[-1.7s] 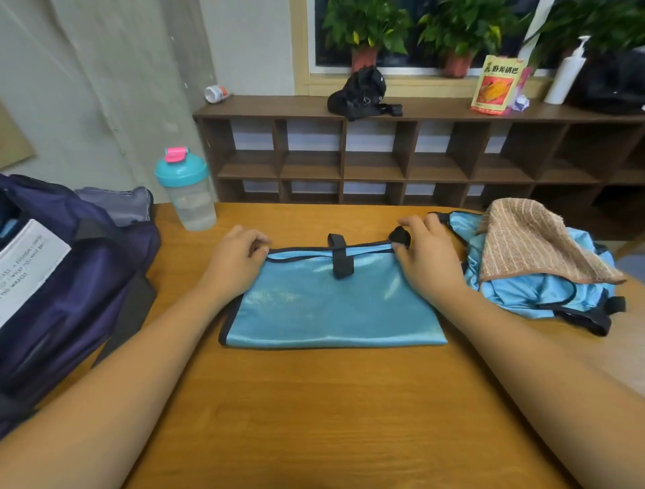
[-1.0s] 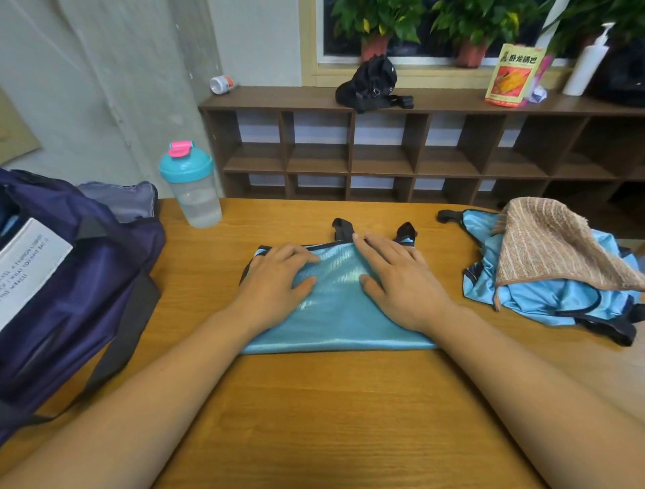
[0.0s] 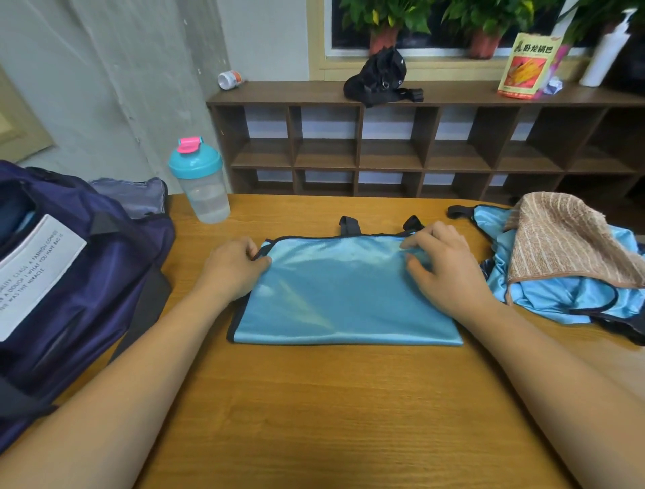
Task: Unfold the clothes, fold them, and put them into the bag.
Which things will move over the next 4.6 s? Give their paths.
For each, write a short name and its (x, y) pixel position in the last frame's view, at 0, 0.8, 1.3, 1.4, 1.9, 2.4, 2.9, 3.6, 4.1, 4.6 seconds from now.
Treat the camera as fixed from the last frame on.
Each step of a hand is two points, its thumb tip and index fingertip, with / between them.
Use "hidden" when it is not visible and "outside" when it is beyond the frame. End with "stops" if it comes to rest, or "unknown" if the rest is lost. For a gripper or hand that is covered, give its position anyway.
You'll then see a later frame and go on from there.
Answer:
light blue sports bib with black trim: (343, 292) (323, 284) (341, 280) (350, 280) (390, 297) (395, 301) (377, 267) (363, 285) (374, 278) (372, 292)
left hand: (269, 255)/(254, 262) (264, 249)/(244, 255) (301, 229)/(297, 223) (324, 227)/(319, 217) (407, 250)/(394, 225) (410, 257)/(409, 223) (401, 319)/(406, 303) (355, 347)/(352, 327) (354, 304)/(345, 287) (329, 265)/(308, 291)
right hand: (412, 258)/(407, 247) (400, 270)/(394, 242) (411, 255)/(397, 230) (414, 253)/(398, 229) (425, 252)/(406, 229) (413, 238)/(413, 240) (413, 243)/(406, 237) (387, 346)/(378, 292) (407, 288)/(410, 297) (407, 270)/(419, 283)

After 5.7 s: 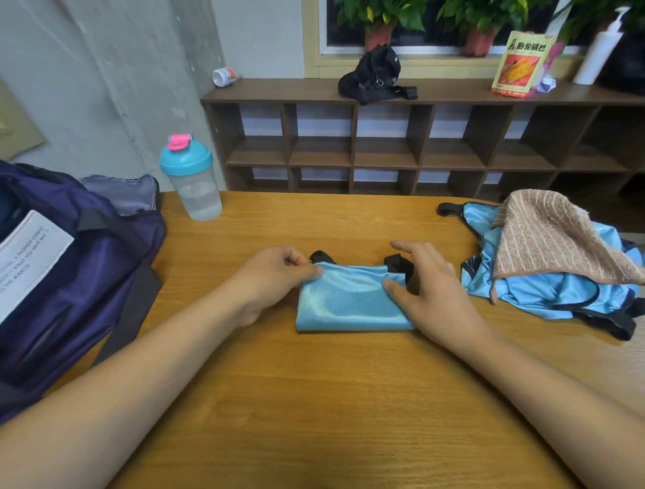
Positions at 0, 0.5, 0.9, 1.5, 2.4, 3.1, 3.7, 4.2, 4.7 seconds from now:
light blue sports bib with black trim: (351, 298) (289, 293) (146, 266) outside outside outside outside outside hidden
purple duffel bag: (66, 272) (66, 272) (66, 272) outside outside outside outside (167, 251) (167, 251)
left hand: (322, 268)/(311, 272) (274, 242)/(268, 230) (66, 195)/(76, 183) outside outside outside outside (193, 207)/(195, 205) (360, 261)/(363, 234)
right hand: (386, 282)/(391, 241) (303, 288)/(289, 262) (165, 249)/(152, 244) outside outside outside outside (220, 195)/(210, 188) (517, 203)/(507, 200)

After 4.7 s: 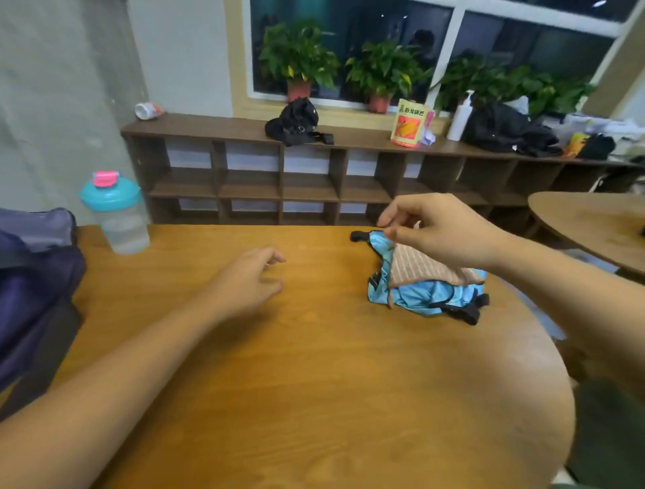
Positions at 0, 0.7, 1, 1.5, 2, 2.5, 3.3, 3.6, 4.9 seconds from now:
light blue sports bib with black trim: (423, 294) (423, 294) (423, 294) (443, 288) (429, 270) (370, 268) (366, 273) (342, 279) (316, 294)
brown striped cloth: (423, 266) (420, 257) (445, 235) (434, 241) (447, 223) (425, 240) (431, 239) (423, 242) (421, 248)
left hand: (286, 282)/(288, 259) (301, 302)/(297, 279) (338, 302)/(334, 277) (455, 301)/(439, 272) (403, 220)/(405, 219) (282, 227)/(278, 223) (367, 302)/(371, 303) (281, 314)/(279, 313) (289, 293)/(287, 295)
right hand: (388, 232)/(382, 230) (432, 263)/(433, 246) (465, 221)/(470, 216) (443, 236)/(447, 231) (466, 217)/(464, 215) (443, 236)/(441, 229) (417, 267)/(405, 248) (415, 268)/(409, 249) (426, 258)/(407, 254)

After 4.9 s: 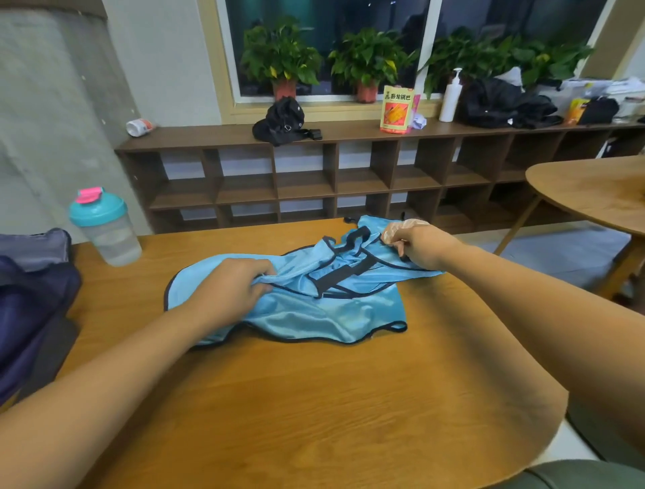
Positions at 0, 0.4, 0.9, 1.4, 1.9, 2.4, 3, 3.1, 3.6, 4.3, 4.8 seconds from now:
light blue sports bib with black trim: (302, 287) (273, 295) (262, 294) (248, 357) (241, 375) (233, 351) (187, 259) (192, 242) (209, 289) (251, 280) (238, 339)
brown striped cloth: (401, 231) (400, 236) (408, 238) (408, 237) (423, 253) stops
left hand: (270, 288)/(267, 290) (202, 304)/(198, 305) (334, 329)/(326, 288) (268, 381)/(263, 366) (303, 334)/(260, 338) (226, 269)/(230, 272) (85, 122)/(102, 134) (77, 114)/(92, 125) (119, 82)/(127, 92) (163, 126)/(163, 119) (221, 98)/(219, 99)
right hand: (409, 241)/(391, 239) (400, 253)/(388, 243) (386, 256)/(391, 245) (395, 257)/(404, 237) (330, 295)/(340, 273) (311, 281)/(322, 282) (334, 115)/(338, 113) (356, 85)/(359, 82) (356, 118)/(341, 106) (297, 150)/(309, 152) (192, 162)/(202, 165)

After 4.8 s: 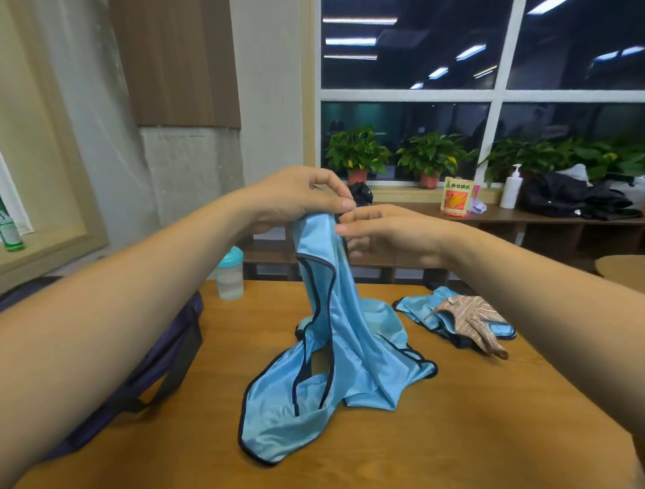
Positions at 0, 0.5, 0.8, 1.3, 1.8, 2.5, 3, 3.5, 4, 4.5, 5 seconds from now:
light blue sports bib with black trim: (338, 348) (356, 339) (346, 339) (361, 329) (360, 328) (349, 336) (354, 306) (329, 240) (320, 215) (329, 248) (324, 350)
left hand: (352, 204)/(347, 203) (340, 191)/(328, 202) (368, 183)/(359, 195) (303, 286)/(294, 291) (284, 387)/(252, 403) (250, 262)/(252, 261) (244, 211)/(246, 169) (203, 58)/(203, 52) outside (183, 5)/(179, 11) (259, 209)/(255, 215)
right hand: (334, 235)/(331, 237) (363, 216)/(350, 232) (339, 216)/(328, 225) (370, 181)/(366, 187) (378, 186)/(376, 192) (381, 189)/(379, 199) (403, 168)/(398, 173) (458, 66)/(446, 77) outside (480, 5)/(471, 16) (393, 218)/(391, 223)

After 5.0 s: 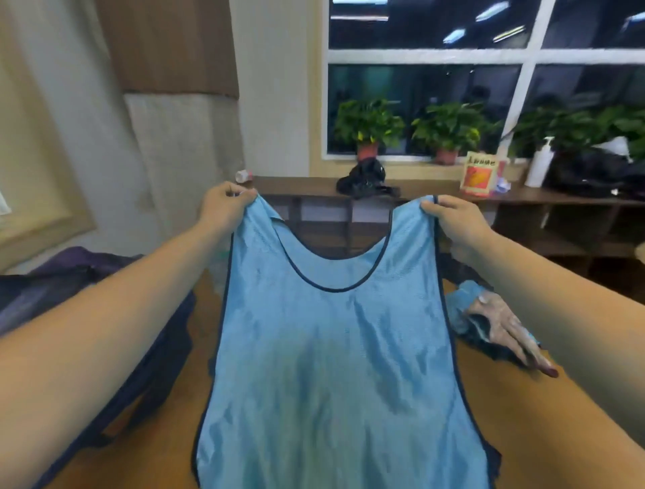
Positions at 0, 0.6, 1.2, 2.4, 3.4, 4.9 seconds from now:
light blue sports bib with black trim: (335, 363) (341, 379) (342, 386) (342, 375) (335, 373) (352, 385)
left hand: (256, 192)/(252, 200) (278, 240)/(274, 251) (285, 277)/(287, 277) (307, 298)/(307, 294) (308, 289)/(307, 287) (389, 308)/(387, 291)
right hand: (420, 205)/(418, 210) (394, 248)/(396, 249) (371, 296)/(367, 295) (373, 296)/(378, 293) (349, 298)/(352, 298) (396, 307)/(400, 293)

